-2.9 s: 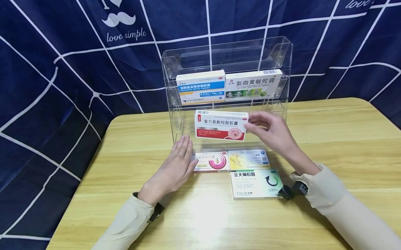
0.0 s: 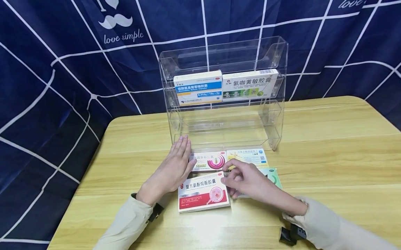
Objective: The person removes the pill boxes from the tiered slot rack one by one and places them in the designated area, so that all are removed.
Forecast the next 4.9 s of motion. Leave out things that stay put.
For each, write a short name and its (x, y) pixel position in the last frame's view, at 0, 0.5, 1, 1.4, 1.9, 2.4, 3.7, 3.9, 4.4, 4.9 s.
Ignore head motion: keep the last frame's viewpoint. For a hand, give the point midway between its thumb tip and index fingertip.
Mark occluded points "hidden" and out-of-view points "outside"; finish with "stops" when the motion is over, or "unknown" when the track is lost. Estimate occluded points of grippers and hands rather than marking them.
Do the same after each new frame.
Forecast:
right hand: (227, 177) (213, 199) (207, 203) (212, 200) (212, 193) (214, 194) (239, 137) (254, 113) (276, 80) (276, 75)

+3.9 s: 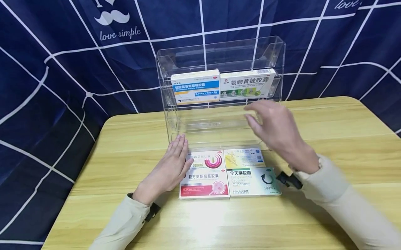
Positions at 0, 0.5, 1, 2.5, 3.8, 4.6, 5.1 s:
white pill box with green picture strip: (247, 84) (247, 84) (247, 84) (248, 84) (246, 84) (250, 77) (262, 71)
right hand: (252, 113) (273, 80) (274, 75) (273, 74) (275, 75) (284, 68) (299, 64)

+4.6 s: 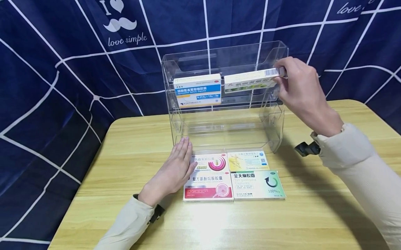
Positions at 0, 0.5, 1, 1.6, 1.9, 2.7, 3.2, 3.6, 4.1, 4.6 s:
white pill box with green picture strip: (253, 81) (264, 74) (268, 87) (267, 118) (268, 123) (268, 124) (264, 127) (263, 128) (262, 138) (256, 145)
right hand: (286, 72) (300, 68) (307, 84) (304, 117) (306, 121) (304, 124) (299, 126) (298, 127) (294, 130) (288, 134)

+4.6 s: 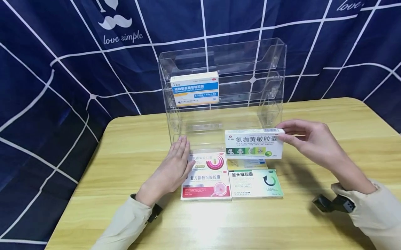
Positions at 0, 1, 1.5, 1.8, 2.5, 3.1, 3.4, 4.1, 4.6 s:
white pill box with green picture strip: (254, 144) (259, 158) (261, 168) (261, 172) (261, 188) (264, 201) (265, 204) (267, 215) (268, 219)
right hand: (286, 133) (290, 146) (291, 153) (292, 158) (291, 171) (292, 182) (292, 186) (292, 196) (293, 200)

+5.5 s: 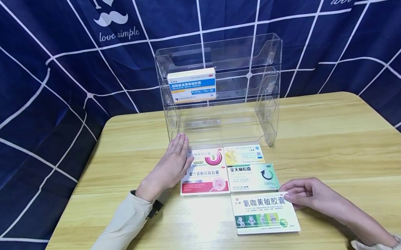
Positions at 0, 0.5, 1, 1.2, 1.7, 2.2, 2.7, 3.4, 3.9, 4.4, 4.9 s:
right hand: (290, 196) (293, 197) (290, 194) (290, 192) (293, 181) (284, 147) (256, 113) (233, 92) (226, 85) (223, 82) (219, 80)

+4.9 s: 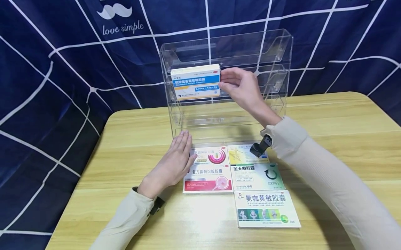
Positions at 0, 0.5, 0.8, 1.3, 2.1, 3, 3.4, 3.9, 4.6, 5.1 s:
blue and white pill box: (196, 82) (194, 82) (192, 83) (191, 83) (195, 79) (200, 75) (202, 73) (206, 71) (211, 80) (220, 99)
right hand: (226, 78) (222, 76) (220, 76) (220, 77) (225, 74) (230, 72) (232, 71) (236, 69) (243, 77) (252, 97)

